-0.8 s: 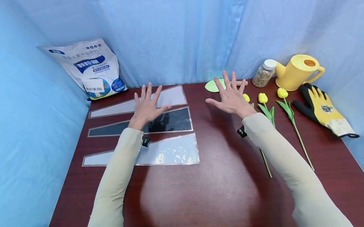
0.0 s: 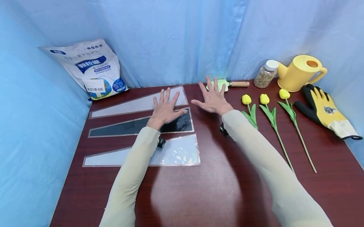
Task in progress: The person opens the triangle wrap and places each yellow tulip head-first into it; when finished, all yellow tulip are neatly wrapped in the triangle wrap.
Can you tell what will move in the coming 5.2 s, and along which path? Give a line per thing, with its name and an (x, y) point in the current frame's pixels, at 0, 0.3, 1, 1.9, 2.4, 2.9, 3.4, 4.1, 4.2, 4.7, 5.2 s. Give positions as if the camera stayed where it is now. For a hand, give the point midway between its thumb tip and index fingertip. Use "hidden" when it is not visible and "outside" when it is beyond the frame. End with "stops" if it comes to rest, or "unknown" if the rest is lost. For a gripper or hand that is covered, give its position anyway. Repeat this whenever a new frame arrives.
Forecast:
right hand: (199, 91) (196, 91) (193, 95) (190, 99) (188, 98) (186, 91) (191, 83) (191, 84) (190, 83) (189, 84) (188, 83)

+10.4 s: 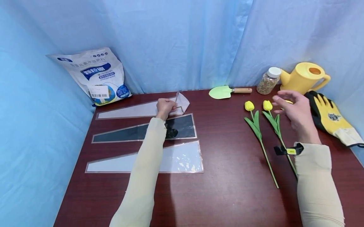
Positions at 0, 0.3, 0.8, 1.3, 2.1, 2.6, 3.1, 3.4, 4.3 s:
yellow tulip: (299, 131) (299, 131) (299, 131) (299, 131) (301, 131) (305, 124) (305, 120) (300, 119) (291, 116)
right hand: (277, 96) (294, 102) (308, 117) (304, 129) (302, 134) (305, 127) (303, 122) (300, 122) (286, 117)

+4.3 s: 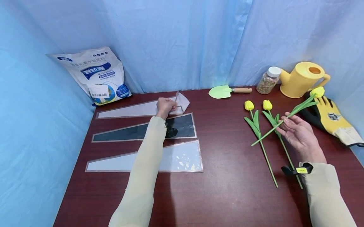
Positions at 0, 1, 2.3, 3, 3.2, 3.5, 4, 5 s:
yellow tulip: (290, 115) (287, 109) (259, 97) (244, 92) (240, 90) (232, 87) (226, 88) (217, 89)
left hand: (180, 103) (180, 104) (180, 104) (180, 104) (180, 104) (180, 103) (181, 102) (188, 97)
right hand: (286, 117) (282, 107) (254, 95) (240, 91) (236, 89) (227, 88) (220, 89) (216, 87)

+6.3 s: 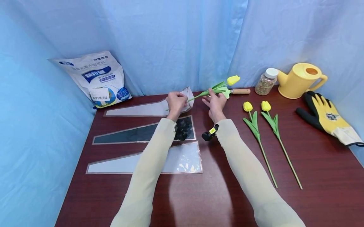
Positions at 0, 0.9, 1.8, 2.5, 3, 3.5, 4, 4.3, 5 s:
yellow tulip: (204, 94) (195, 98) (188, 101) (184, 102) (186, 102) (188, 102) (190, 102) (188, 102) (182, 104)
left hand: (190, 98) (192, 97) (194, 95) (196, 95) (186, 94) (182, 103) stops
right hand: (212, 90) (209, 93) (205, 94) (202, 94) (205, 95) (207, 96) (208, 96) (215, 93) (213, 92)

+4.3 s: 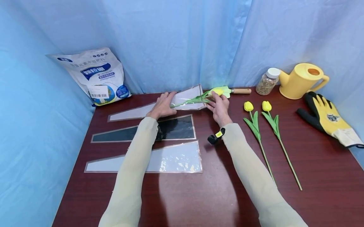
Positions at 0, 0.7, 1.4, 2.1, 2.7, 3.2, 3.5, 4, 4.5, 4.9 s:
pale pink triangle wrap: (161, 107) (162, 108) (162, 108) (162, 108) (162, 108) (161, 108) (160, 107) (156, 108) (153, 108) (153, 108)
yellow tulip: (189, 102) (182, 103) (177, 104) (174, 106) (173, 106) (171, 106) (166, 106) (161, 106) (157, 107) (157, 107)
right hand: (216, 92) (214, 91) (209, 93) (208, 93) (207, 95) (208, 93) (204, 95) (201, 100) (198, 104) (199, 105)

